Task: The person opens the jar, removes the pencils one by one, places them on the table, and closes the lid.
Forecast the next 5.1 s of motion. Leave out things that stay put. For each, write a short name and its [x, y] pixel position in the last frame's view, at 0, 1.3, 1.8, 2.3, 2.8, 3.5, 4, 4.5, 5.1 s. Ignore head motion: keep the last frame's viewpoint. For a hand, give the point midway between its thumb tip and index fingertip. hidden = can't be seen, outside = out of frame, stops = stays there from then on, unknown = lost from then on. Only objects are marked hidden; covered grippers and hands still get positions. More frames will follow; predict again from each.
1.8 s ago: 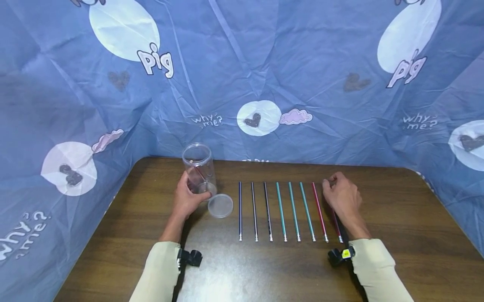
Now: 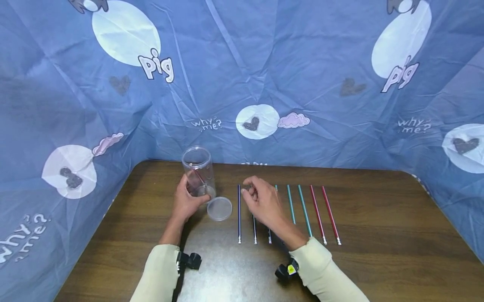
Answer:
red pencil: [200, 177] [200, 177] [200, 177] [196, 174] [197, 173] [197, 171] [198, 167] [200, 156] [204, 147]
right hand: [241, 186] [206, 163] [198, 159] [193, 165] [193, 164] [193, 162] [193, 158] [195, 145] [202, 136]

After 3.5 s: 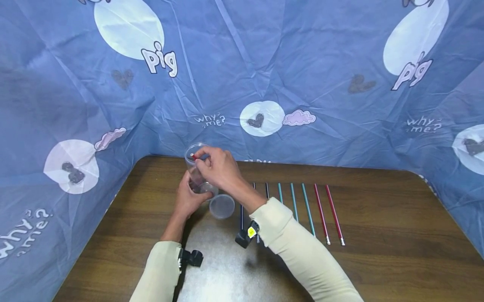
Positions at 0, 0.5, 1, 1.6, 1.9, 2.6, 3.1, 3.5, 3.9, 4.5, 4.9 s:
red pencil: [200, 168] [201, 164] [203, 153] [208, 144] [209, 143] [216, 137] [239, 134] [256, 157] [262, 168] [267, 179] [276, 181]
right hand: [196, 159] [196, 155] [199, 142] [206, 133] [207, 131] [223, 122] [251, 118] [266, 138] [271, 149] [275, 159] [283, 162]

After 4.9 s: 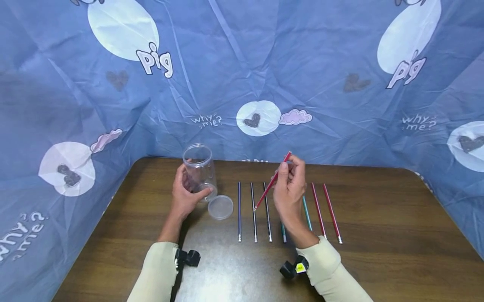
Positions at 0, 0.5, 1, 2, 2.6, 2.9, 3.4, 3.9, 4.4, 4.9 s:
red pencil: [273, 180] [298, 179] [335, 177] [351, 209] [349, 214] stops
right hand: [280, 161] [306, 159] [342, 156] [338, 178] [334, 190] [335, 190] [333, 190] [333, 190] [334, 188] [326, 182]

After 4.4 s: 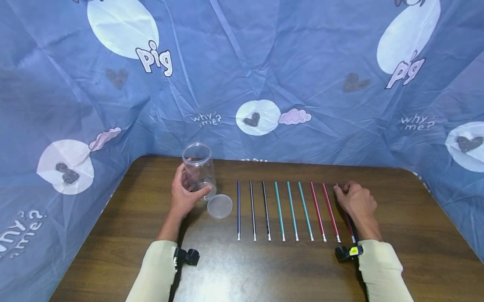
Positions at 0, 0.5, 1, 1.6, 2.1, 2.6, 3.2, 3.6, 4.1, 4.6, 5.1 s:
round translucent plastic lid: [220, 206] [220, 206] [220, 206] [220, 206] [219, 208] [219, 207] [220, 207] [219, 207] [221, 202] [228, 192] [232, 187]
right hand: [333, 187] [325, 181] [297, 180] [234, 202] [215, 205] [217, 208] [222, 205] [219, 206] [218, 202] [224, 194] [227, 187]

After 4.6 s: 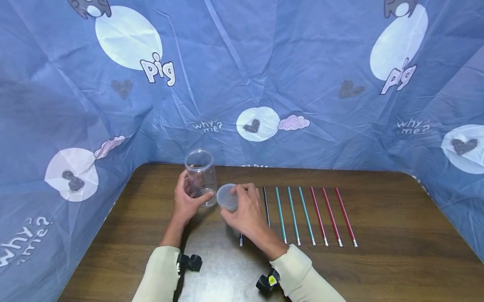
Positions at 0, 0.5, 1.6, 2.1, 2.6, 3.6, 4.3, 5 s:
round translucent plastic lid: [230, 197] [234, 191] [227, 175] [213, 162] [200, 157] stops
right hand: [226, 199] [228, 192] [222, 177] [209, 165] [197, 161] [194, 161] [193, 160] [200, 154]

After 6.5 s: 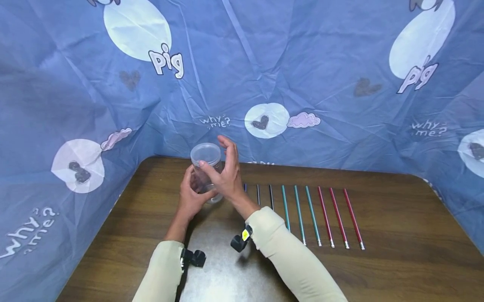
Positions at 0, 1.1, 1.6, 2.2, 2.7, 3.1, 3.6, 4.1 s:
right hand: [209, 150] [207, 155] [205, 158] [211, 151] [208, 154] [207, 157] [206, 161] [212, 153]

